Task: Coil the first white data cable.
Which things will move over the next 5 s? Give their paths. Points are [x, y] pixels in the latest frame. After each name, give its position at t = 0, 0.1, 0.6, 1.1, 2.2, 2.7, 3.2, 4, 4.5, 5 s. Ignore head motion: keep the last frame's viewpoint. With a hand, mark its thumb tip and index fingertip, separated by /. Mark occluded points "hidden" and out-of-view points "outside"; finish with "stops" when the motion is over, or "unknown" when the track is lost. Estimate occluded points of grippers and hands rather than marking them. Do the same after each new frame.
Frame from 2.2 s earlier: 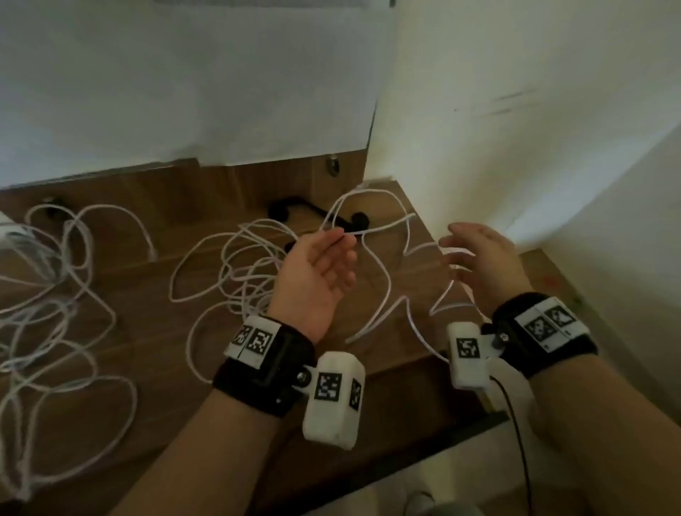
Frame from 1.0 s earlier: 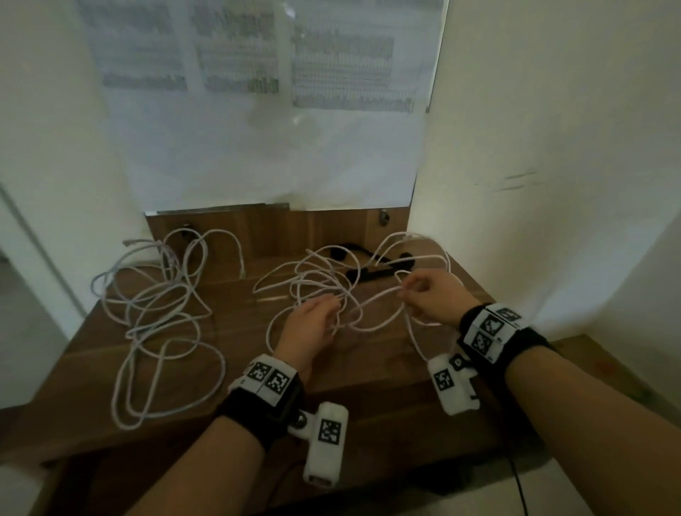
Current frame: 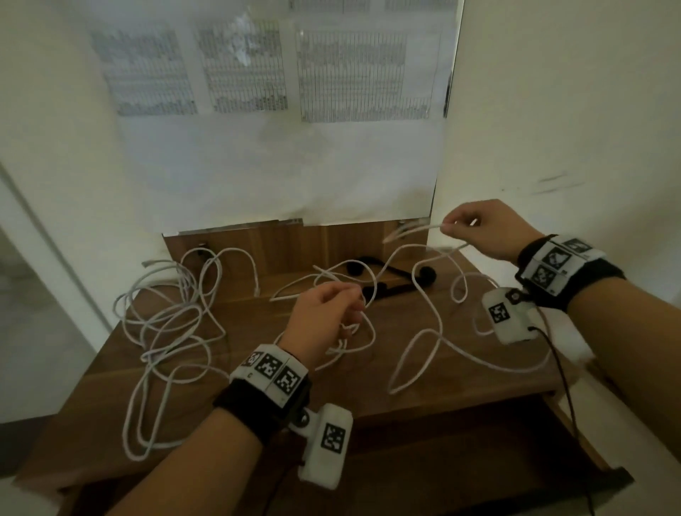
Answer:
white data cable: [372, 298] [373, 300] [350, 307] [321, 324] [327, 307] [326, 307] [327, 310] [325, 307] [329, 313] [326, 302]
left hand: [354, 289]/[362, 290] [354, 275]/[353, 264] [285, 204]/[304, 245] [212, 159]/[226, 135] [265, 196]/[279, 227] [250, 189]/[266, 209] [285, 196]/[280, 250] [214, 153]/[229, 179] [298, 212]/[306, 230] [294, 175]/[297, 236]
right hand: [440, 226]/[444, 230] [436, 210]/[438, 213] [358, 159]/[355, 158] [280, 270]/[304, 234] [332, 187]/[329, 201] [304, 267]/[295, 270] [286, 220]/[287, 221] [305, 266]/[319, 222] [286, 262]/[315, 269] [286, 189]/[334, 224]

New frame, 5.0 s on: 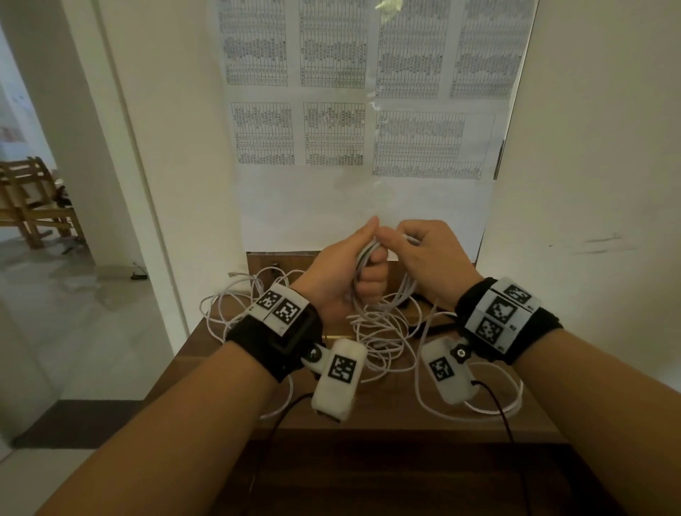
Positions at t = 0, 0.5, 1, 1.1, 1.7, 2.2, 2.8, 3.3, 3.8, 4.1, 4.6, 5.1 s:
white data cable: [383, 319] [381, 308] [383, 309] [384, 312] [375, 329] [388, 318] [387, 307] [385, 308] [370, 327] [381, 330] [385, 315] [386, 311]
left hand: [377, 219]/[377, 261] [347, 205]/[355, 233] [352, 206]/[375, 235] [361, 208]/[379, 238] [344, 196]/[365, 218] [383, 236]/[374, 270] [365, 216]/[398, 245] [349, 207]/[353, 234] [332, 189]/[350, 218] [376, 248]/[367, 278] [374, 221]/[374, 259] [365, 211]/[370, 252]
right hand: [373, 228]/[399, 257] [375, 245]/[388, 270] [384, 238]/[380, 254] [379, 237]/[378, 260] [372, 304]/[365, 307] [376, 260]/[386, 236] [392, 203]/[402, 220] [401, 196]/[384, 229] [366, 298]/[354, 285] [362, 285]/[382, 301] [381, 232]/[394, 254] [394, 200]/[396, 241]

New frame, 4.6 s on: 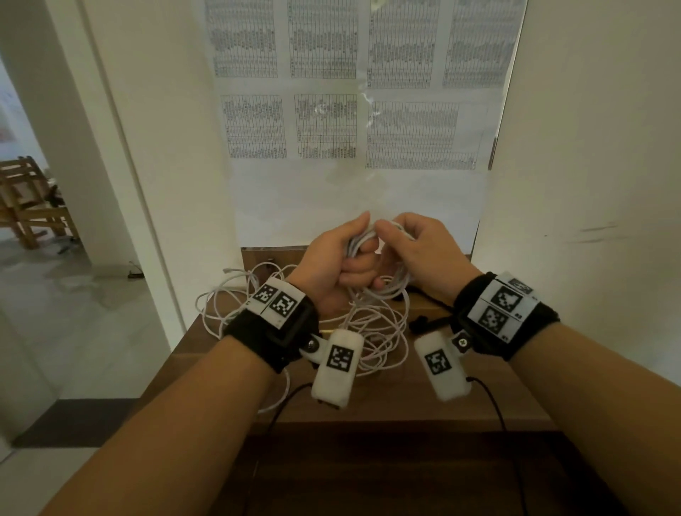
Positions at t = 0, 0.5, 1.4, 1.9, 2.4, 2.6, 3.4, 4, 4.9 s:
white data cable: [378, 306] [379, 303] [369, 322] [372, 285] [357, 264] [343, 239] [361, 338] [372, 293] [367, 281]
left hand: [365, 212]/[366, 251] [356, 203]/[362, 244] [348, 213]/[359, 262] [353, 197]/[367, 231] [316, 180]/[326, 211] [288, 166]/[304, 190] [384, 251]/[357, 282] [351, 199]/[356, 241] [332, 199]/[363, 229]
right hand: [373, 224]/[387, 246] [385, 191]/[388, 233] [353, 261]/[358, 274] [383, 201]/[388, 232] [372, 222]/[365, 238] [368, 253]/[375, 250] [350, 321]/[346, 320] [373, 215]/[375, 228] [376, 200]/[377, 218]

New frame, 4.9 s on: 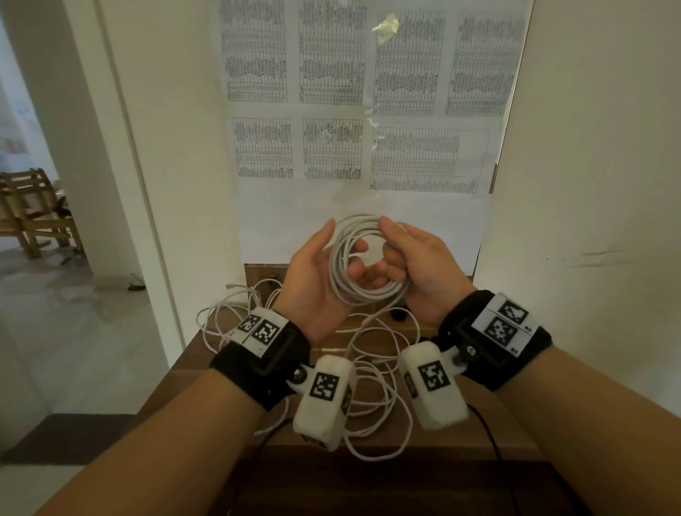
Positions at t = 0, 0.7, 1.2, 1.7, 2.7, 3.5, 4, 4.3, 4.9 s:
white data cable: [370, 303] [370, 299] [372, 316] [370, 287] [369, 322] [375, 321] [361, 271] [352, 265] [368, 304]
left hand: [338, 221]/[367, 252] [335, 225]/[355, 252] [352, 215]/[373, 264] [346, 194]/[352, 238] [357, 236]/[359, 272] [364, 228]/[353, 272] [309, 192]/[324, 226] [312, 190]/[329, 224] [341, 229]/[372, 264]
right hand: [381, 223]/[382, 241] [389, 221]/[370, 221] [381, 227]/[372, 237] [399, 221]/[357, 245] [362, 263]/[370, 233] [376, 224]/[385, 254] [367, 278]/[372, 271] [345, 282]/[340, 286] [385, 247]/[372, 258]

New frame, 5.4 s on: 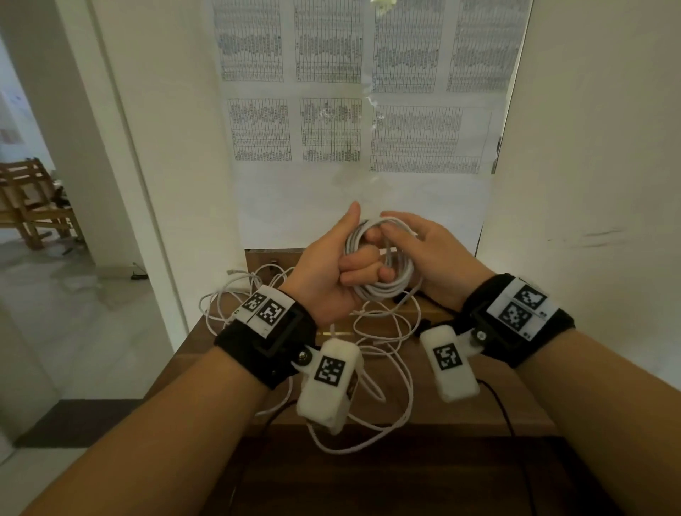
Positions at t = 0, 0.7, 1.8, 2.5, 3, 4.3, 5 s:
white data cable: [380, 296] [372, 284] [361, 221] [371, 302] [375, 298] [347, 247] [349, 268]
left hand: [358, 205]/[374, 241] [338, 194]/[337, 233] [344, 176]/[347, 218] [366, 227]/[363, 281] [344, 217]/[358, 258] [319, 180]/[315, 214] [329, 208]/[333, 240]
right hand: [378, 225]/[372, 226] [382, 231]/[362, 236] [358, 281]/[347, 299] [374, 261]/[355, 297] [384, 226]/[396, 247] [384, 261]/[377, 267] [409, 223]/[398, 234]

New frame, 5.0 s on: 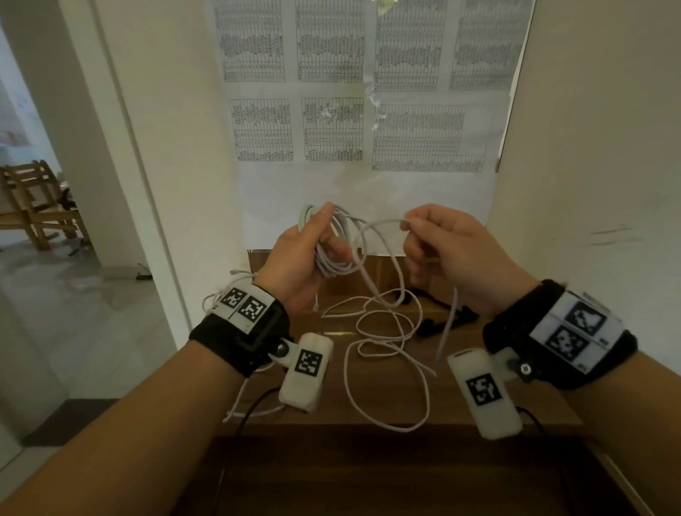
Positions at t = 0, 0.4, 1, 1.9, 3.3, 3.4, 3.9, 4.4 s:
white data cable: [351, 268] [377, 297] [383, 304] [351, 242] [336, 255] [337, 255] [333, 214] [371, 270]
left hand: [331, 208]/[335, 240] [366, 226]/[397, 266] [368, 222]/[380, 251] [322, 181]/[329, 208] [312, 201]/[339, 233] [315, 203]/[346, 235] [357, 202]/[373, 230] [390, 271]/[373, 299]
right hand: [411, 222]/[400, 234] [413, 237]/[409, 248] [374, 235]/[364, 265] [356, 319]/[350, 283] [369, 281]/[366, 272] [384, 273]/[367, 259] [391, 287]/[388, 282] [384, 300]/[384, 298]

